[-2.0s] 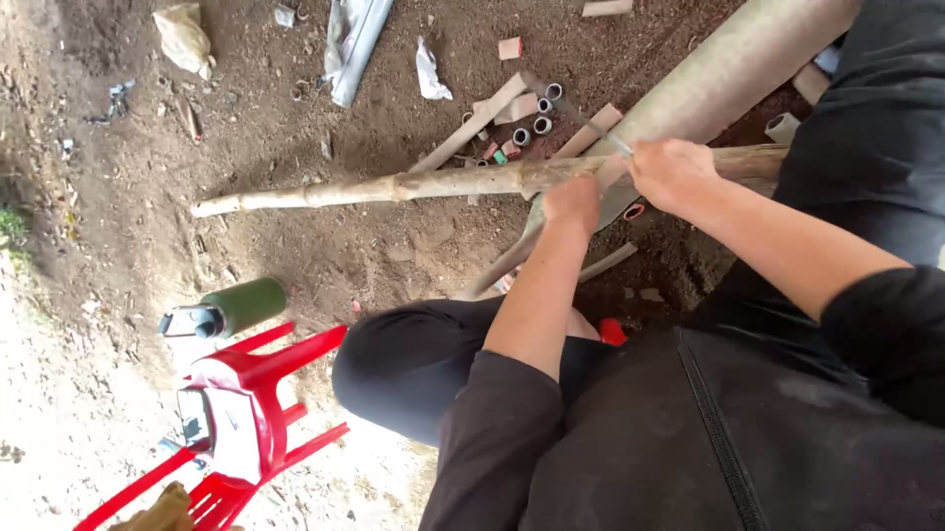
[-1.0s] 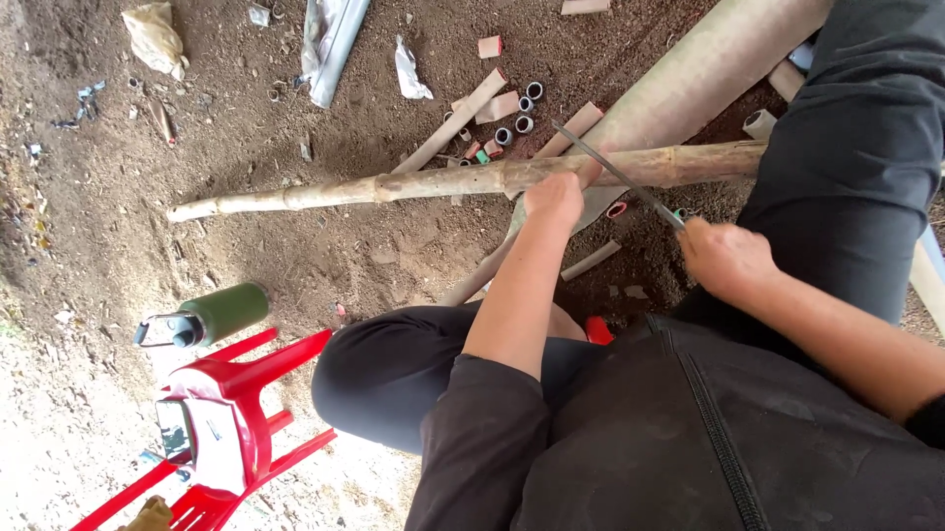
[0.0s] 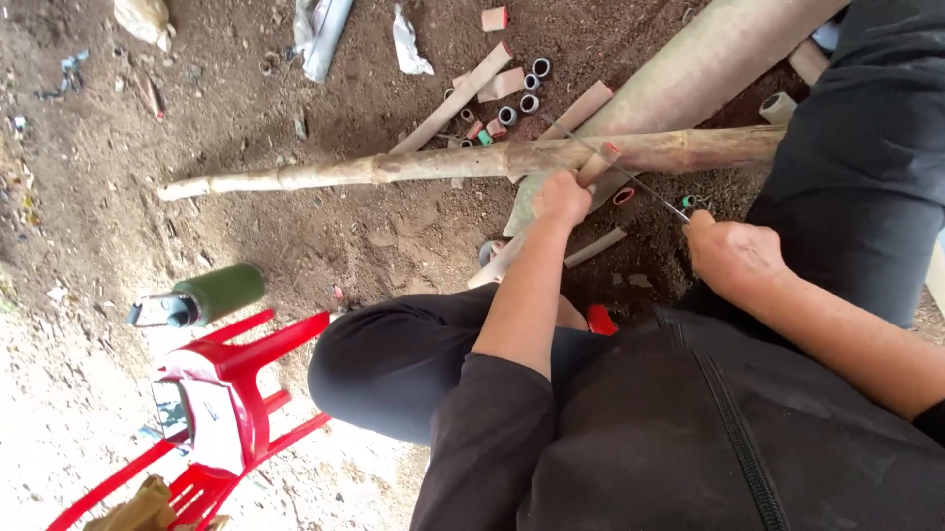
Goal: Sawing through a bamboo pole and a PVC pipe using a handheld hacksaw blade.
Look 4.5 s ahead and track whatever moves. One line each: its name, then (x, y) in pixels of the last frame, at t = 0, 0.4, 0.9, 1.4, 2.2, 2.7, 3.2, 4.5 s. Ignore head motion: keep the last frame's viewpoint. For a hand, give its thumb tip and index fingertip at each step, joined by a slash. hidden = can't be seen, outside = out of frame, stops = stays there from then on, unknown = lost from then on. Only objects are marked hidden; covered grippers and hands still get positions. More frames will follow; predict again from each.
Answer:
hacksaw blade: (623, 171) (628, 173) (627, 145) (633, 158) (654, 171) (631, 127) (650, 161) (650, 160)
thin beige PVC pipe: (520, 243) (525, 250) (609, 166) (530, 243) (534, 236) (538, 222) stops
left hand: (591, 186)/(577, 190) (585, 191)/(582, 188) (614, 191)/(604, 196) (613, 183)/(599, 193) (605, 177)/(591, 187) (601, 175)/(596, 181) (596, 176)/(593, 183) (594, 175)/(595, 180)
right hand: (700, 236)/(712, 241) (658, 197)/(666, 201) (699, 217)/(720, 225) (705, 227)/(728, 238) (716, 227)/(726, 232) (700, 202)/(721, 206) (725, 239)/(748, 248) (719, 247)/(744, 253)

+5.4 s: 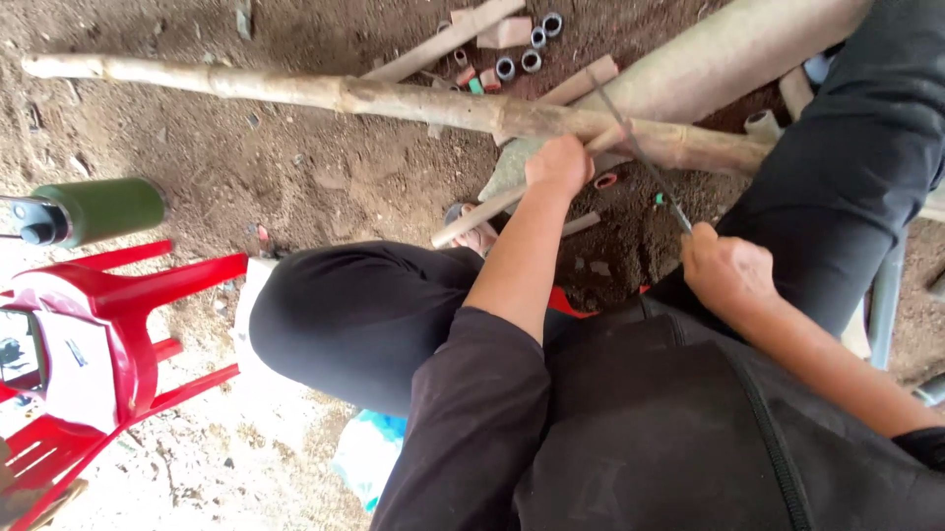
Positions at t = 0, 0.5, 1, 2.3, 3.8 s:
hacksaw blade: (639, 152) (601, 115) (636, 134) (630, 132) (605, 158)
thin beige PVC pipe: (514, 196) (511, 199) (515, 199) (486, 198) (482, 198)
left hand: (578, 155)/(580, 171) (578, 155)/(569, 165) (579, 155)/(575, 166) (567, 166)/(554, 171) (558, 157)/(548, 164)
right hand: (689, 242)/(707, 256) (649, 198)/(659, 202) (685, 231)/(710, 241) (668, 226)/(684, 230) (648, 238)/(657, 243)

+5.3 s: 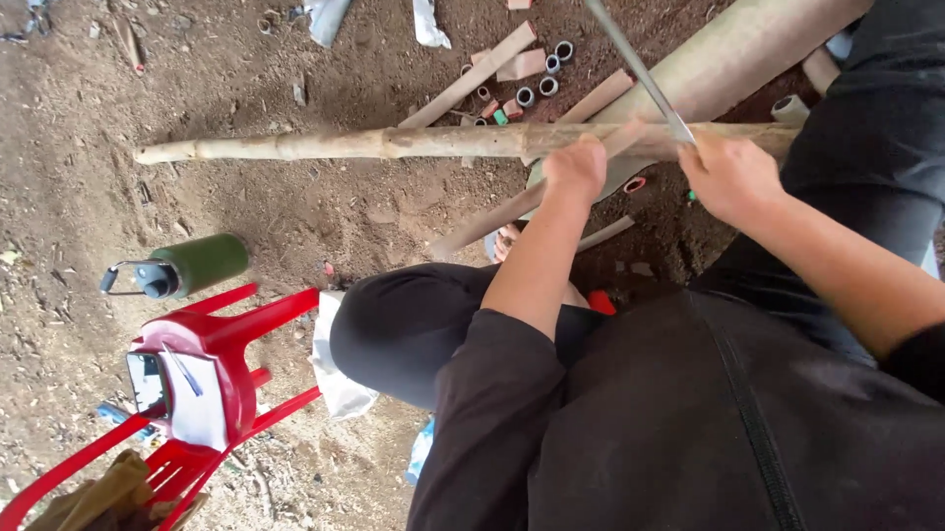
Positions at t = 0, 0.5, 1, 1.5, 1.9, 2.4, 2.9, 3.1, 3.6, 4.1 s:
hacksaw blade: (639, 71) (651, 140) (606, 113) (653, 121) (631, 131) (636, 122) (637, 121) (631, 129) (632, 132) (612, 78)
right hand: (688, 154)/(697, 150) (712, 218)/(731, 227) (663, 169)/(668, 172) (696, 214)/(721, 221) (689, 208)/(711, 215) (691, 203)/(713, 210) (691, 206)/(712, 212) (690, 208)/(712, 214) (691, 211)/(713, 218) (670, 165)/(693, 186)

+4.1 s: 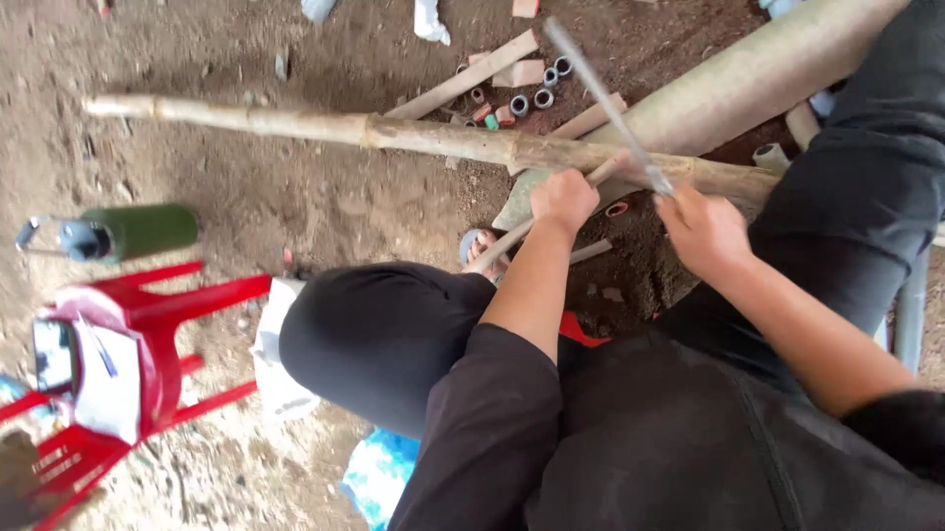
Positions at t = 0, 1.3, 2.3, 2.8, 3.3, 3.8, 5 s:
hacksaw blade: (608, 106) (614, 148) (661, 154) (644, 167) (646, 167) (634, 177) (616, 158)
thin beige PVC pipe: (523, 230) (524, 217) (511, 200) (518, 208) (522, 207) (494, 229) (498, 219)
left hand: (586, 185)/(577, 195) (579, 187)/(576, 196) (589, 170)/(582, 157) (598, 175)/(579, 175) (611, 179)/(604, 140) (599, 176)/(570, 179) (607, 187)/(579, 188)
right hand: (658, 198)/(677, 220) (652, 203)/(665, 211) (689, 242)/(704, 253) (680, 248)/(696, 256) (679, 246)/(693, 257) (675, 252)/(687, 258) (655, 243)/(664, 247)

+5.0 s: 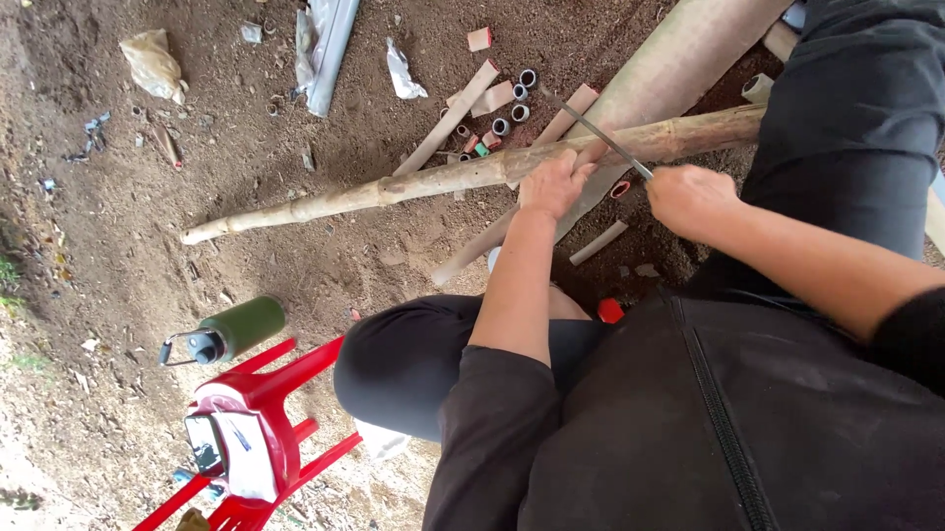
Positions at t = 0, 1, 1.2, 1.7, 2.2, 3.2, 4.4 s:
hacksaw blade: (598, 134) (621, 153) (568, 109) (613, 131) (602, 143) (575, 101) (607, 134)
thin beige PVC pipe: (503, 226) (505, 222) (504, 224) (503, 240) (500, 249) (507, 237) (519, 219)
right hand: (664, 203)/(678, 204) (687, 219)/(704, 228) (618, 143)/(634, 160) (676, 192)/(690, 204) (668, 196)/(685, 209) (636, 160)/(638, 162) (686, 208)/(698, 208)

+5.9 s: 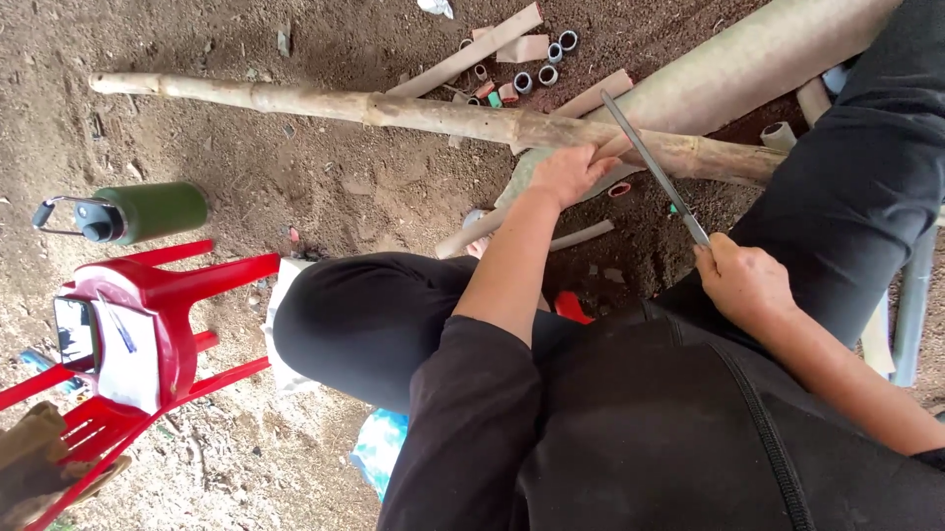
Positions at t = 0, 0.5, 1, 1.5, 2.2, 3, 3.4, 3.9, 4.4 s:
hacksaw blade: (654, 167) (653, 161) (597, 104) (636, 158) (621, 154) (644, 174) (610, 132) (643, 173) (650, 177)
thin beige PVC pipe: (503, 215) (507, 215) (496, 214) (492, 229) (496, 221) (487, 231) (488, 226) (493, 227) (499, 220)
left hand: (618, 158)/(590, 167) (623, 159)/(592, 169) (614, 163)/(581, 165) (611, 178)/(577, 166) (613, 175)/(580, 168) (615, 174)/(580, 182) stops
right hand: (702, 253)/(721, 263) (700, 247)/(719, 258) (646, 179)/(655, 180) (681, 237)/(695, 243) (672, 234)/(680, 240) (690, 254)/(704, 263) (658, 208)/(663, 214) (694, 251)/(713, 261) (699, 260)/(718, 271)

